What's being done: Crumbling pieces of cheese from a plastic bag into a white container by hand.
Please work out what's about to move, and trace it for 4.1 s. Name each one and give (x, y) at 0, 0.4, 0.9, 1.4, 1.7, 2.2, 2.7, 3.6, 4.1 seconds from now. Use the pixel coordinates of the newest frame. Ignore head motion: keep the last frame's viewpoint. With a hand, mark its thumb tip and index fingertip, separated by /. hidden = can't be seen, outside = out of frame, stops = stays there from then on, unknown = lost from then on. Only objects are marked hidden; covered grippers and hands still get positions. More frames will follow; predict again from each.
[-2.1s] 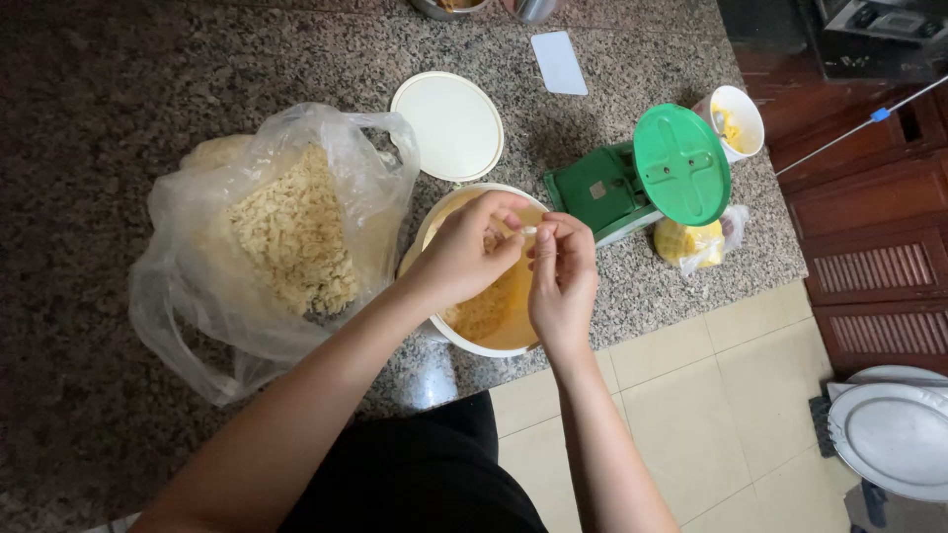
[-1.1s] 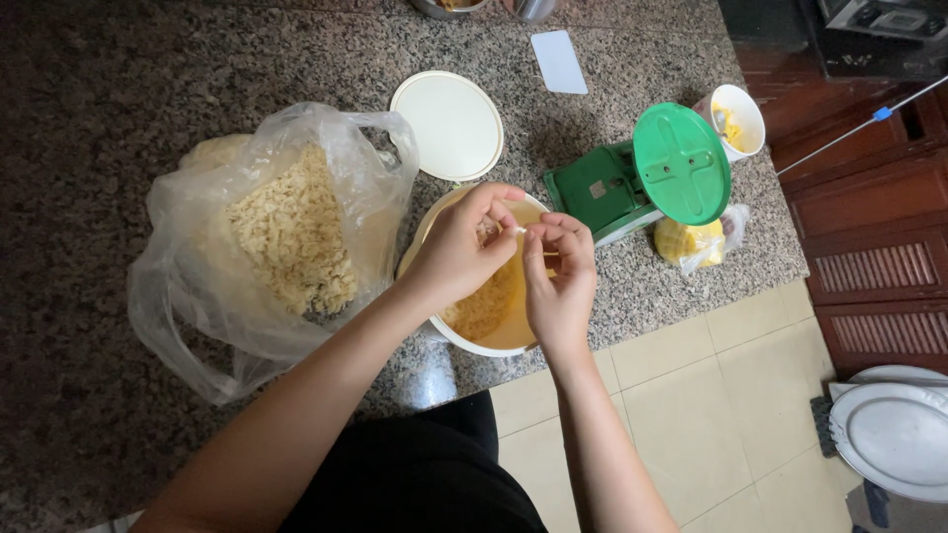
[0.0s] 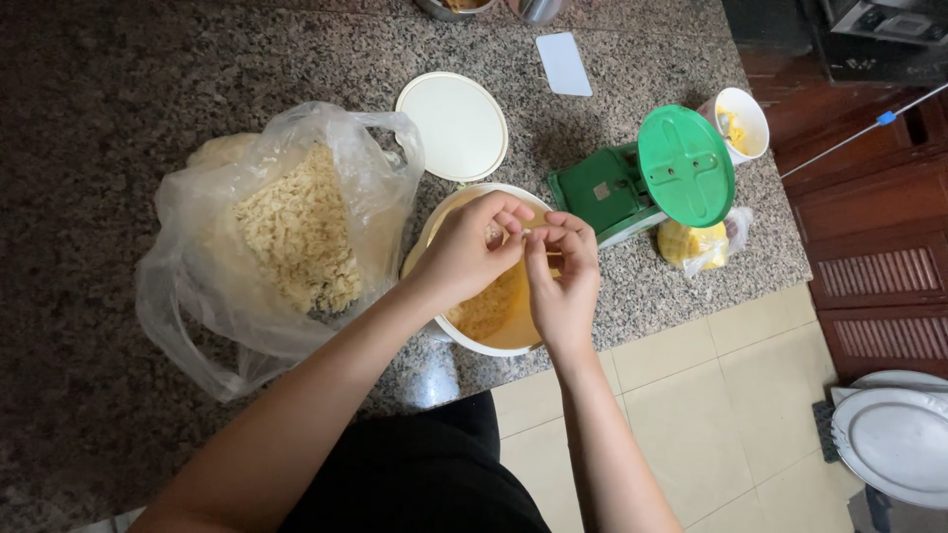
clump of pale cheese: (524, 232) (526, 233) (529, 230) (526, 229) (526, 226) (527, 228) (527, 224) (502, 227) (524, 224)
left hand: (519, 239)/(529, 218) (517, 241)/(528, 220) (529, 237)/(523, 233) (525, 233)/(517, 231) (522, 229)/(514, 228) (524, 233)/(518, 232) (515, 219)/(511, 215) (491, 233)/(521, 180) (510, 229)/(518, 198)
right hand: (536, 237)/(532, 237) (541, 235)/(537, 232) (538, 232)/(535, 229) (531, 236)/(530, 234) (547, 231)/(544, 234) (532, 236)/(531, 234) (563, 230)/(550, 238) (508, 241)/(515, 234) (541, 230)/(536, 236)

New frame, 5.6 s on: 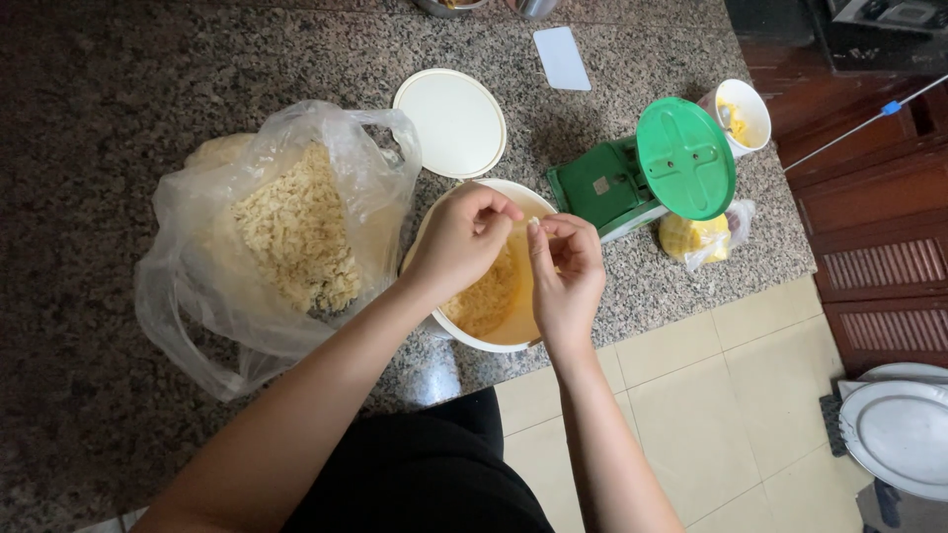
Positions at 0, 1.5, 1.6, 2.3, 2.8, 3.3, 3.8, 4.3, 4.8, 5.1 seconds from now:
clump of pale cheese: (530, 221) (525, 221) (523, 222) (524, 224) (533, 222) (505, 214) (517, 221) (530, 221) stops
left hand: (505, 214)/(513, 214) (520, 225)/(515, 221) (519, 224)/(514, 220) (522, 230)/(516, 222) (514, 215)/(510, 212) (496, 212)/(523, 200) (507, 226)/(518, 187) (512, 216)/(518, 214) (516, 217)/(514, 216) (520, 221)/(516, 217)
right hand: (536, 225)/(541, 225) (536, 230)/(534, 231) (530, 232)/(527, 232) (530, 232)/(530, 233) (567, 232)/(558, 232) (536, 230)/(533, 225) (524, 229)/(530, 220) (543, 227)/(541, 229) stops

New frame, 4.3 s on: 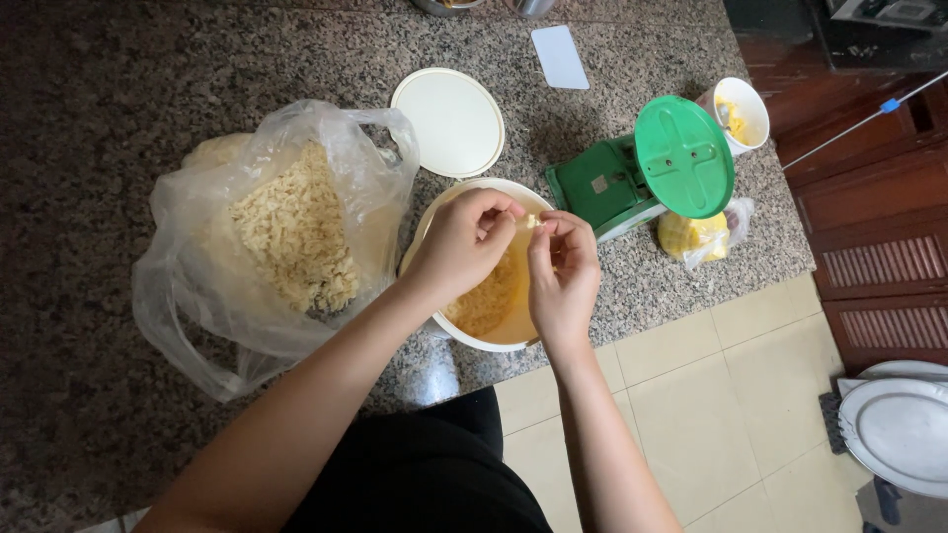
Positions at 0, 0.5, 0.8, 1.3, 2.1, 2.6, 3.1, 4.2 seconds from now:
left hand: (512, 215)/(519, 214) (516, 216)/(514, 216) (520, 221)/(516, 216) (519, 222)/(515, 218) (517, 221)/(514, 217) (520, 226)/(516, 220) (522, 232)/(518, 228) (512, 208)/(508, 208)
right hand: (543, 226)/(541, 229) (548, 229)/(546, 232) (546, 231)/(548, 221) (550, 227)/(545, 228) (556, 230)/(552, 230) (533, 229)/(537, 223) (531, 230)/(532, 224) (584, 232)/(580, 228)

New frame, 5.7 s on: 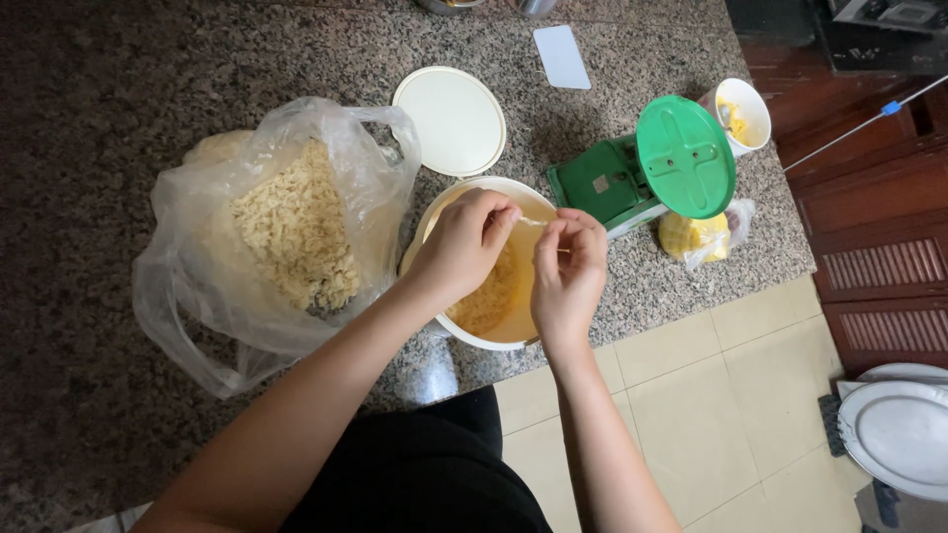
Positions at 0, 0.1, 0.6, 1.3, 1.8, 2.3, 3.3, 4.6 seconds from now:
left hand: (513, 212)/(511, 212) (513, 208)/(510, 208) (517, 196)/(518, 198) (501, 227)/(520, 212) (515, 233)/(514, 246) (513, 224)/(514, 231) (518, 220)/(515, 214) (519, 223)/(513, 222)
right hand: (556, 227)/(549, 232) (564, 229)/(556, 232) (550, 225)/(556, 228) (574, 233)/(579, 221) (576, 229)/(582, 221) (561, 228)/(563, 221) (541, 227)/(537, 227) (529, 230)/(532, 228)

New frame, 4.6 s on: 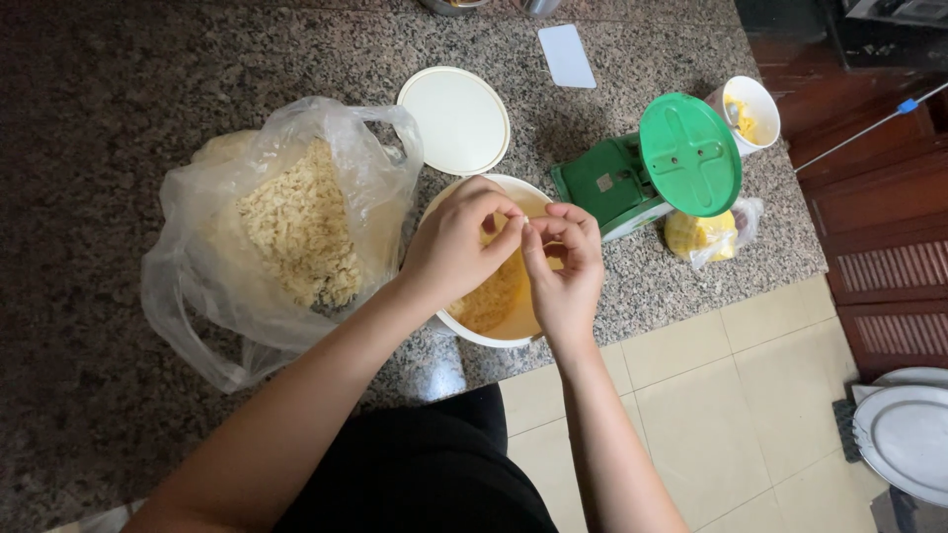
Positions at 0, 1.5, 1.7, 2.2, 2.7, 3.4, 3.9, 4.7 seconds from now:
left hand: (518, 221)/(513, 221) (500, 219)/(514, 211) (519, 225)/(528, 221) (497, 263)/(546, 213) (351, 231)/(359, 222) (404, 314)/(411, 293) (363, 296)/(343, 293) (305, 260)/(308, 227)
right hand: (529, 229)/(532, 226) (548, 231)/(564, 215) (556, 224)/(545, 235) (559, 218)/(549, 220) (544, 227)/(538, 221) (542, 234)/(535, 231) stops

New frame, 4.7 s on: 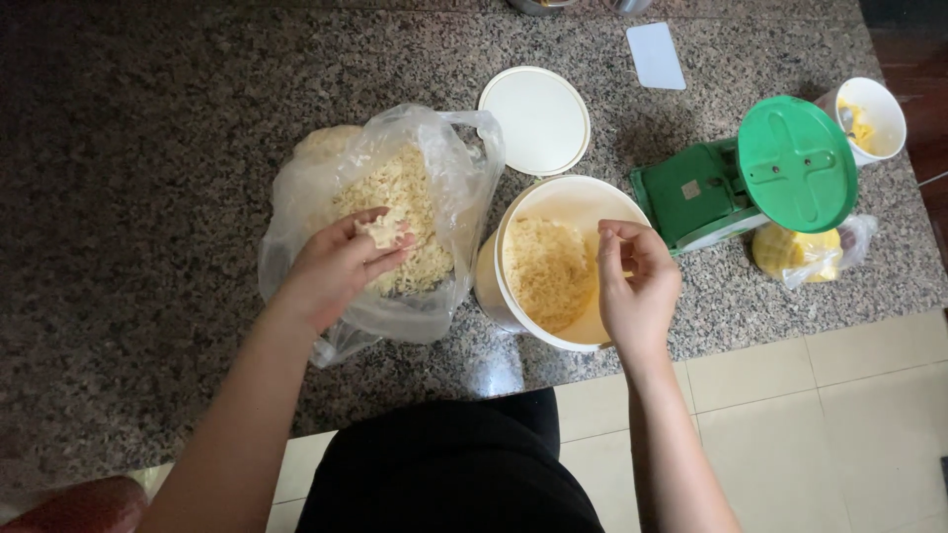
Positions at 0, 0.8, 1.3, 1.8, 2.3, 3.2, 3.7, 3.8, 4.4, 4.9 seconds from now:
clump of pale cheese: (385, 230) (566, 241) (589, 215) (588, 221) (578, 222) (567, 227) stops
left hand: (379, 248)/(383, 218) (583, 219)/(591, 218) (599, 219)/(605, 205) (588, 208)/(599, 198) (594, 222)/(606, 212) (601, 231)/(592, 225) (594, 233)/(586, 228) (593, 233)/(585, 230) (592, 226)/(587, 223) (592, 226)/(589, 222)
right hand: (611, 235)/(605, 230) (609, 232)/(600, 223) (620, 226)/(613, 225) (657, 229)/(628, 228) (615, 228)/(614, 224) (607, 234)/(608, 232) (602, 239)/(602, 238) (605, 238)/(604, 238) (640, 231)/(637, 231) (599, 232)/(601, 232)

